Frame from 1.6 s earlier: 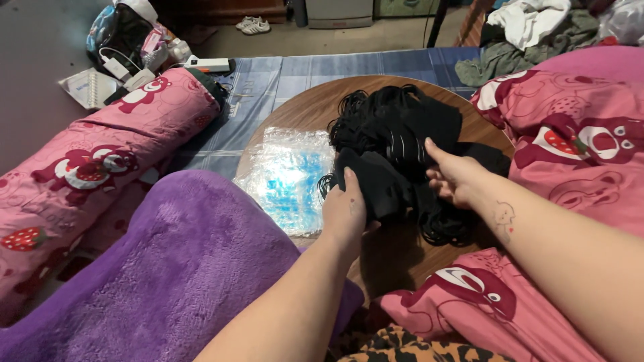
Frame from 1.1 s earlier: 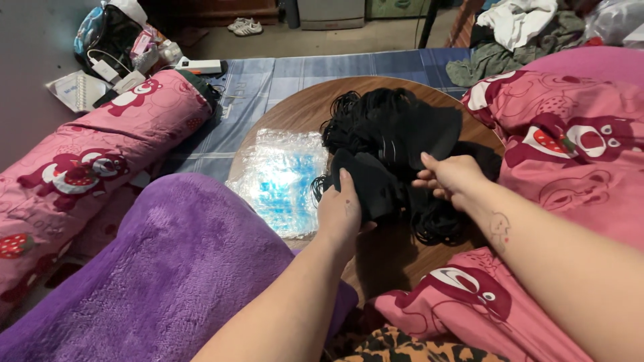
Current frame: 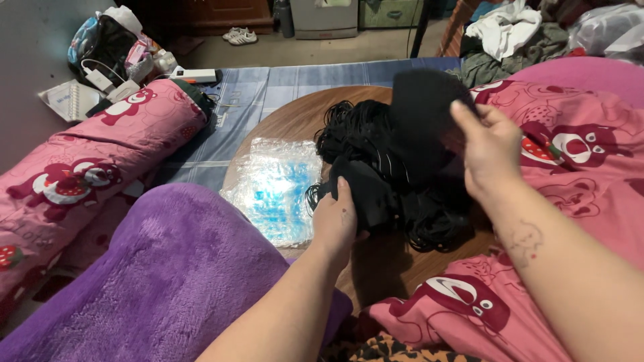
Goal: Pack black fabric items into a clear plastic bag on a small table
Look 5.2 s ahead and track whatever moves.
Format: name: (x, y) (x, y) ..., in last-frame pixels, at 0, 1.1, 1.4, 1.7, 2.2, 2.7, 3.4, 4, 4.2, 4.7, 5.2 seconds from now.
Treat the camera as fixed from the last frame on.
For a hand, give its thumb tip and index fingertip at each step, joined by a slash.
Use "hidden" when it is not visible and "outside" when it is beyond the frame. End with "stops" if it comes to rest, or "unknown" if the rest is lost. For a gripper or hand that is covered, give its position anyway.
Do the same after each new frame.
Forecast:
stack of black face masks: (366, 195) (361, 199) (362, 199) (374, 200) (377, 194) (379, 189) (377, 189) (376, 186) stops
black face mask: (427, 113) (392, 186) (390, 191) (393, 193) hidden hidden hidden hidden hidden hidden hidden
left hand: (341, 176)/(350, 198) (351, 160)/(381, 185) (350, 152)/(370, 182) (376, 166)/(388, 188) (385, 171)/(387, 192) (391, 201)/(389, 209) (379, 197)/(378, 200) (376, 195)/(378, 195) (376, 193)/(378, 195) (377, 194)/(381, 202) (378, 205)/(384, 206)
right hand: (455, 103)/(461, 106) (387, 148)/(392, 147) (383, 155)/(388, 152) (384, 153)/(388, 148) (382, 154)/(376, 151) (367, 171)/(373, 161) (367, 171)/(377, 154) (356, 171)/(365, 160) (354, 177)/(365, 162) stops

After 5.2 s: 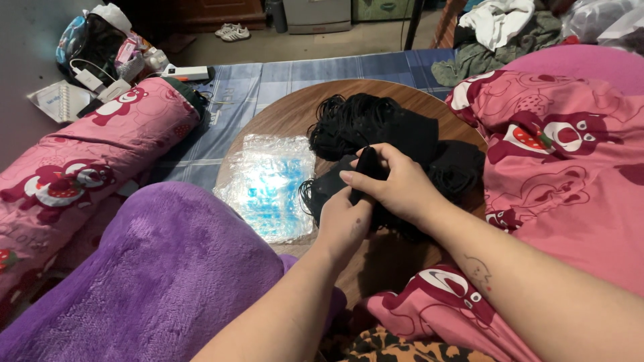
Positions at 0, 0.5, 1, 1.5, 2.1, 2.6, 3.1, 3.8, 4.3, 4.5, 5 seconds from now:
stack of black face masks: (366, 177) (366, 177) (365, 175) (364, 173) (365, 174) (365, 190) (349, 179) (317, 173) (315, 174) (310, 173) (303, 172)
left hand: (368, 200)/(375, 200) (371, 194)/(376, 201) (372, 184)/(376, 203) (370, 187)/(373, 202) (368, 183)/(371, 196) (370, 191)/(373, 206) (315, 153)/(336, 175) (291, 152)/(311, 171) (291, 152)/(314, 174) (283, 154)/(304, 171) (276, 150)/(297, 168)
right hand: (343, 176)/(354, 155) (341, 178)/(353, 155) (341, 175)/(354, 154) (340, 174)/(353, 150) (342, 177)/(353, 148) (349, 166)/(349, 155) (365, 181)/(375, 185) (371, 230)/(361, 192) (362, 211)/(362, 209) (362, 191)/(365, 187) (379, 160)/(387, 157)

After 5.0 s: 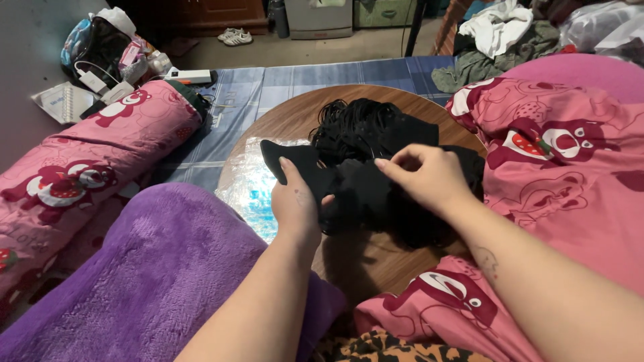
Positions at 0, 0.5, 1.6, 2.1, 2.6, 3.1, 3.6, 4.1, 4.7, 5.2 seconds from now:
stack of black face masks: (307, 176) (317, 180) (357, 199) (371, 203) (371, 199) (368, 196) (364, 185) (343, 176) (316, 174) (322, 175)
black face mask: (368, 187) (400, 156) (386, 191) (388, 197) hidden hidden hidden hidden hidden hidden
left hand: (281, 153)/(302, 172) (294, 155)/(313, 175) (347, 147)/(371, 180) (358, 152)/(377, 187) (391, 183)/(389, 207) (387, 178)/(389, 211) (372, 169)/(377, 202) (319, 151)/(337, 173) (295, 150)/(313, 169) (302, 156)/(319, 174)
right hand: (382, 165)/(390, 162) (418, 125)/(425, 122) (380, 148)/(382, 142) (375, 151)/(376, 145) (365, 151)/(353, 151) (354, 166)/(351, 143) (371, 174)/(368, 159) (384, 175)/(387, 176) (376, 232)/(364, 206) (378, 224)/(370, 200)

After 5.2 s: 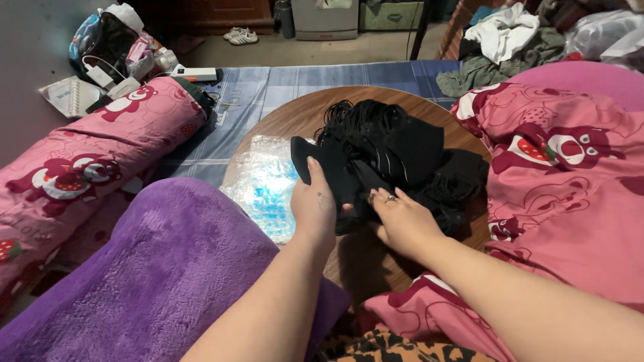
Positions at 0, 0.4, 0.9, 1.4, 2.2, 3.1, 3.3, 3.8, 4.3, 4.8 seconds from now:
stack of black face masks: (328, 174) (327, 173) (308, 168) (313, 175) (353, 184) (373, 196) stops
black face mask: (370, 181) (371, 182) (373, 183) (401, 171) (392, 169) (388, 195) hidden hidden hidden hidden
left hand: (310, 155)/(325, 173) (307, 154)/(323, 172) (283, 145)/(298, 163) (294, 150)/(311, 169) (359, 161)/(366, 183) (380, 164)/(386, 190) (379, 167)/(384, 193) (395, 210)/(390, 216) (394, 201)/(389, 214) (387, 187)/(382, 215)
right hand: (381, 225)/(374, 201) (378, 203)/(375, 198) (395, 175)/(393, 171) (425, 151)/(444, 138) (413, 133)/(407, 129) (385, 159)/(383, 152) (382, 158)/(384, 151) (362, 179)/(362, 172) (369, 177)/(371, 171) (378, 168)/(379, 157)

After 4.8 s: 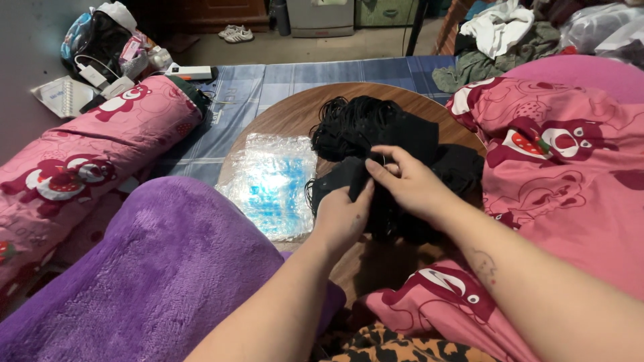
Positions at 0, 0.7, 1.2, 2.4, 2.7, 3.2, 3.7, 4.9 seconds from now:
stack of black face masks: (370, 191) (366, 176) (348, 172) (377, 181) (376, 181) (376, 181) (375, 182) (378, 174)
left hand: (380, 183)/(375, 212) (357, 162)/(360, 191) (323, 152)/(335, 178) (375, 200)/(371, 196) (373, 200)/(371, 195) (373, 199)/(372, 197) (372, 199)/(371, 198) (367, 201)/(363, 191)
right hand: (371, 165)/(372, 153) (365, 186)/(377, 198) (372, 159)/(384, 181) (357, 167)/(366, 159) (356, 168)/(366, 162) (354, 170)/(364, 162) (355, 171)/(365, 163) (352, 168)/(362, 152)

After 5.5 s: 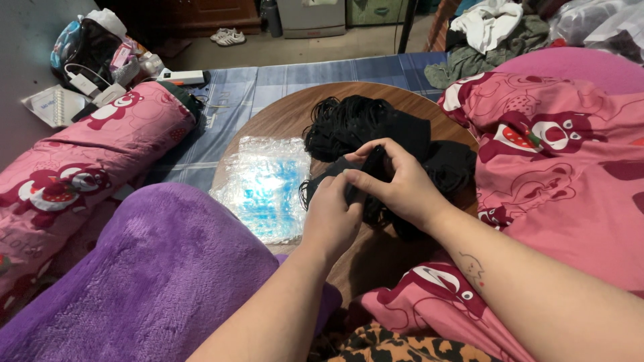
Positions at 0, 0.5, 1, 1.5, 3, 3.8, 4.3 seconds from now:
stack of black face masks: (369, 175) (370, 174) (371, 175) (326, 177) (314, 175) (306, 174) (299, 176)
black face mask: hidden hidden hidden (363, 181) (360, 179) (361, 174) (364, 145)
left hand: (360, 199)/(356, 182) (360, 198)/(355, 184) (358, 199)/(357, 185) (302, 153)/(320, 175) (295, 164)/(313, 181) (285, 162)/(304, 179) (280, 160)/(296, 178)
right hand: (346, 173)/(357, 152) (345, 174)/(355, 154) (348, 171)/(356, 150) (370, 198)/(381, 188) (365, 202)/(384, 191) (384, 174)/(389, 172) (393, 137)/(399, 136)

